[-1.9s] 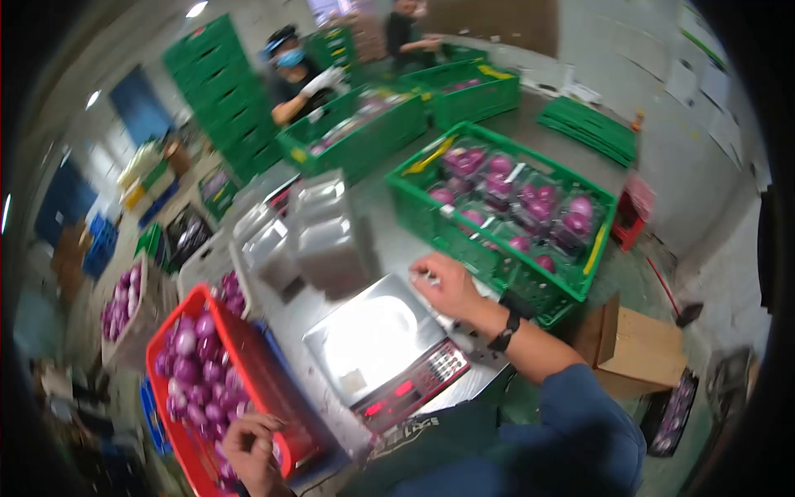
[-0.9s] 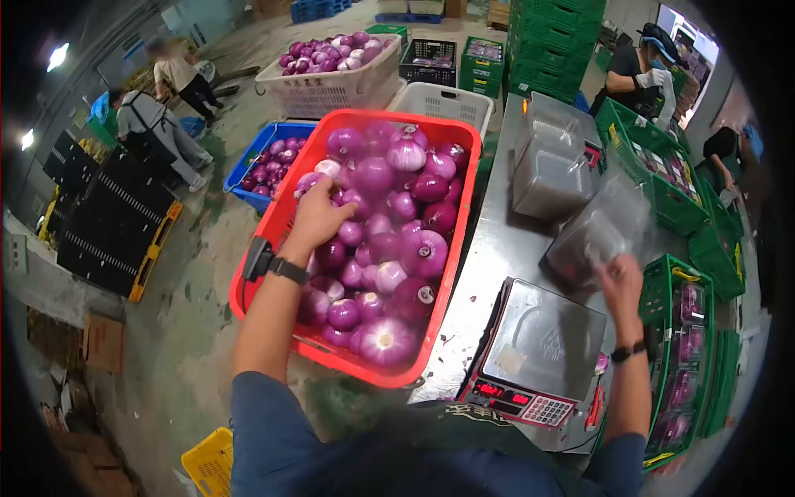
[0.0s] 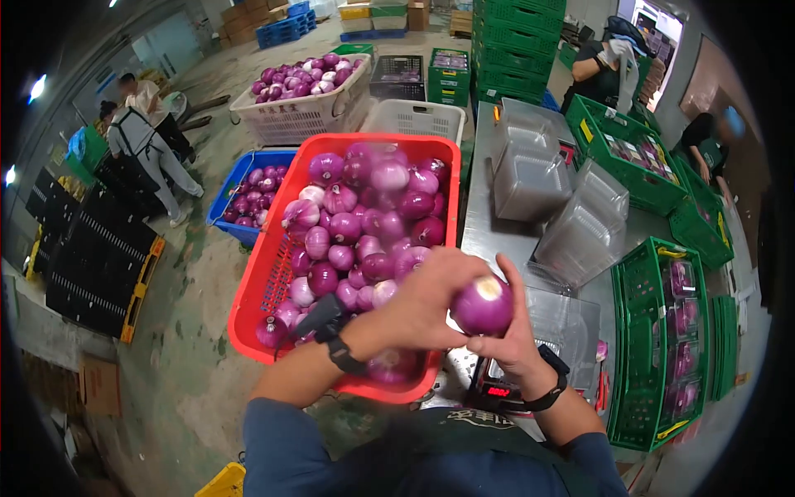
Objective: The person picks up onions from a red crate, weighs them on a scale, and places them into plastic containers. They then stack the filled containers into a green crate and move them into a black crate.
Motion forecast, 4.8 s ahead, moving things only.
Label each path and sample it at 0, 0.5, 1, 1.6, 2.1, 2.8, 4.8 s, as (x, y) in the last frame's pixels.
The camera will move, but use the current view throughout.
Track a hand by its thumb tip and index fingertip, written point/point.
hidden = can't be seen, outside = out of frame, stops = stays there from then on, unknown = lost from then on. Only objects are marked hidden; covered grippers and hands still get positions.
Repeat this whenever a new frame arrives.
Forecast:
clear plastic clamshell container: (532, 326) (532, 326) (532, 326) (532, 326) (532, 326) (533, 359) hidden
purple onion: (482, 306) (551, 355) (545, 359) (547, 367) (538, 364) (545, 371) hidden
light purple striped onion: (389, 175) (394, 172) (411, 239) (591, 367) (552, 355) (553, 358) hidden
left hand: (471, 330)/(481, 264) (408, 183)/(379, 158) (389, 236)/(399, 223) (552, 378)/(552, 341) (544, 376)/(543, 348) (512, 392)/(508, 386) unknown
right hand: (472, 341)/(498, 264) (538, 365)/(555, 338) (559, 357)/(574, 339) (608, 383)/(611, 349) (564, 374)/(574, 344) (581, 394)/(590, 352) unknown

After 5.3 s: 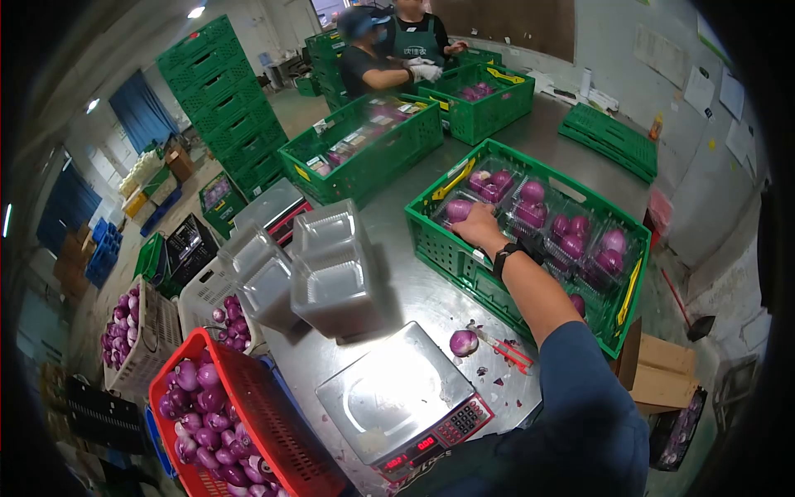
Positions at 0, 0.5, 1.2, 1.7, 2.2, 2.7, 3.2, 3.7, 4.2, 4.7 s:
clear plastic clamshell container: hidden (323, 261) (318, 284) (355, 414) (363, 408) stops
purple onion: hidden hidden (181, 431) (195, 409) (234, 466) (358, 431) (382, 420) (390, 409) (378, 430) (379, 429)
light purple onion: hidden hidden (205, 380) (205, 380) (205, 380) (204, 376) (183, 436) outside (363, 448) (356, 449)

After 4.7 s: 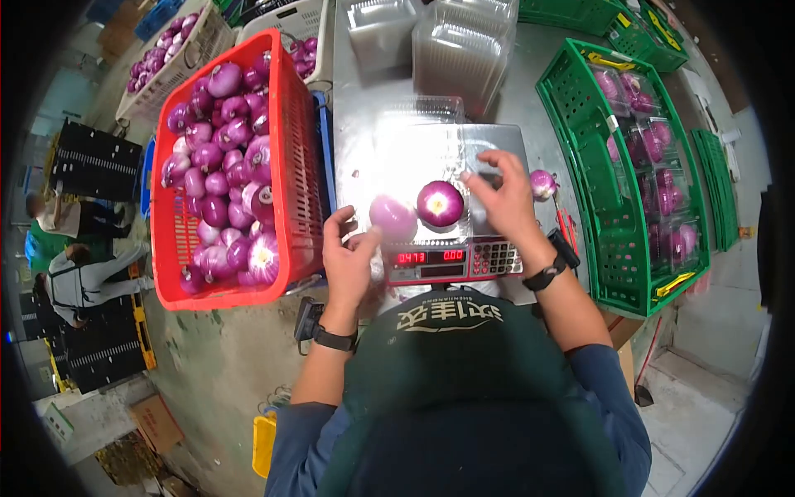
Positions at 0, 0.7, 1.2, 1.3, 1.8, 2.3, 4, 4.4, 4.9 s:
clear plastic clamshell container: (420, 180) (425, 206) (479, 179) (500, 169) (662, 148) (624, 136) (631, 137) stops
clear plastic clamshell container: hidden hidden hidden hidden hidden hidden (468, 24) (439, 172) (426, 189)
purple onion: (440, 204) (447, 203) (520, 164) (542, 155) (677, 154) (628, 134) stops
light purple onion: (393, 216) (399, 220) (466, 212) (491, 203) (660, 154) (620, 136) (646, 140) hidden hidden
left hand: (376, 231)/(352, 211) (373, 254)/(369, 255) (450, 272)/(437, 260) (470, 274)/(460, 255) (233, 261)/(228, 260) (239, 267)/(230, 268) (238, 263)/(232, 270) (162, 244)/(156, 246) (165, 177)/(164, 160)
right hand: (461, 180)/(481, 160) (484, 248)/(478, 197) (545, 217)/(564, 175) (569, 198)/(585, 164) (685, 161)/(689, 176) (641, 138)/(644, 152) (449, 75)/(469, 74) (443, 254)/(447, 238) (420, 255)/(429, 229)

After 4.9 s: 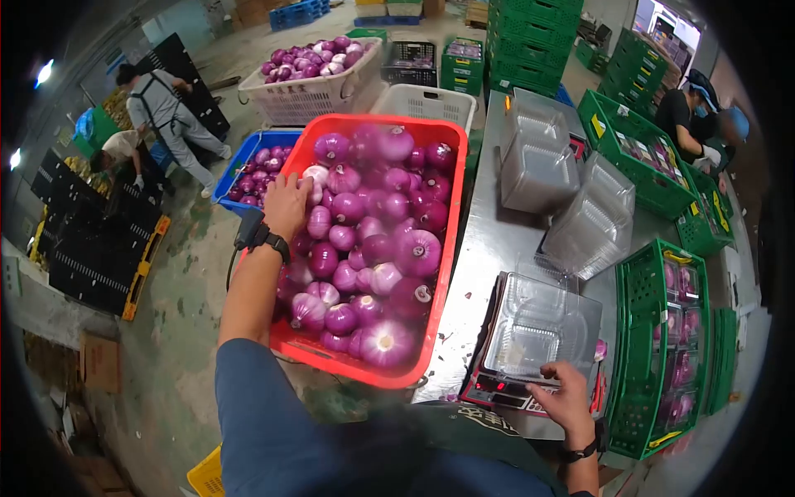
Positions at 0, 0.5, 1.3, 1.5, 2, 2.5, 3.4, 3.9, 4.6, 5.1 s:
pale purple and white onion: (293, 190) (295, 173) (548, 342) (545, 353) (531, 353) (530, 350) (543, 357) (523, 348) (533, 349) (536, 351)
dark purple onion: hidden (269, 305) (269, 305) (269, 306) (268, 308) (275, 301) (591, 386) (585, 363) (620, 365) (605, 320)
left hand: (299, 198)/(307, 181) (312, 183)/(290, 158) (301, 255)/(292, 233) (298, 296)/(290, 274) (270, 297)/(264, 277) (280, 314)/(271, 291) (545, 388)/(544, 348) (538, 367)/(537, 333) (546, 366)/(545, 330) (545, 368)/(543, 333)
right hand: (531, 390)/(545, 373) (529, 353)/(542, 337) (533, 355)/(564, 315) (532, 366)/(560, 330) (524, 367)/(548, 332) (574, 363)/(591, 349) (576, 404)/(596, 368) (572, 376)/(597, 345) (610, 377)/(633, 351) (596, 328)/(614, 310)

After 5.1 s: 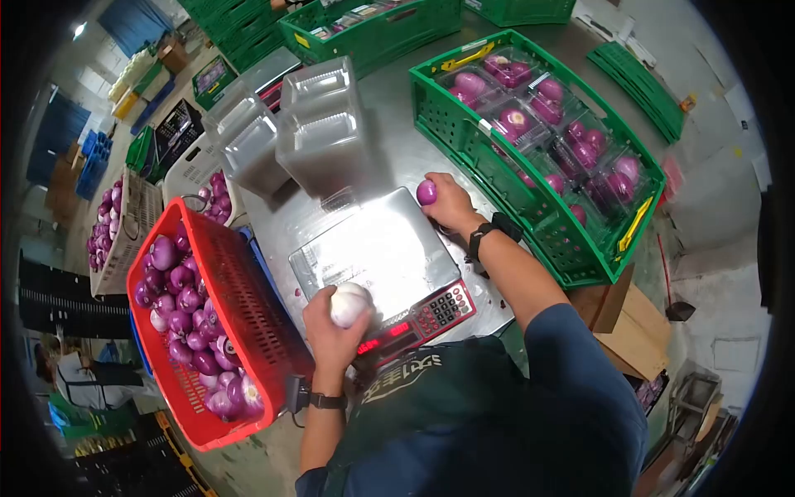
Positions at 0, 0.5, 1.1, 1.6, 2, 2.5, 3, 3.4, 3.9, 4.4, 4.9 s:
clear plastic clamshell container: (360, 267) (360, 267) (360, 267) (360, 267) (358, 271) (370, 284) (358, 310) (326, 369) (336, 493) outside outside
pale purple and white onion: (350, 304) (350, 305) (346, 309) (338, 313) (338, 313) (341, 310) (331, 340) (300, 420) outside outside outside
small purple onion: hidden (455, 217) (376, 281) (371, 281) (371, 281) (370, 282) (360, 305) (345, 393) outside outside outside
left hand: (366, 315)/(332, 291) (365, 313)/(332, 290) (360, 317)/(330, 292) (325, 321)/(297, 310) (328, 349)/(321, 340) (341, 349)/(340, 351) (342, 375)/(327, 371) (333, 447)/(295, 424) outside outside outside
right hand: (423, 209)/(429, 176) (446, 226)/(459, 202) (370, 303)/(370, 260) (384, 257)/(393, 237) (356, 223)/(370, 202) (414, 304)/(397, 260) (406, 328)/(398, 306) (393, 417)/(382, 403) outside outside outside

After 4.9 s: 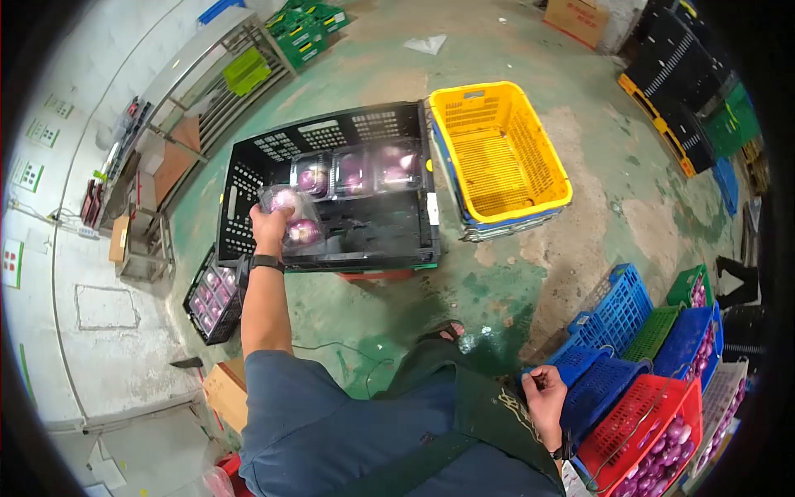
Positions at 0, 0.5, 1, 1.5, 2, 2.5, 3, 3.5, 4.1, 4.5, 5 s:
clear plastic clamshell container: (293, 217) (263, 213) (267, 178) (271, 180) hidden hidden hidden hidden hidden hidden hidden
pale purple and white onion: (286, 203) (260, 200) (266, 167) (272, 173) hidden hidden hidden hidden hidden hidden hidden
small purple onion: (302, 232) (273, 229) (273, 192) hidden hidden hidden hidden hidden hidden hidden hidden
large dark purple onion: hidden hidden hidden hidden hidden hidden hidden (623, 493) outside outside outside
left hand: (290, 210)/(261, 203) (263, 207)/(232, 200) (264, 176)/(250, 168) (280, 184)/(271, 174) (288, 176)/(275, 168) unknown
right hand: (527, 376)/(532, 375) (503, 366)/(509, 365) (442, 318)/(450, 314) (426, 312)/(434, 308) (478, 354)/(486, 352) unknown

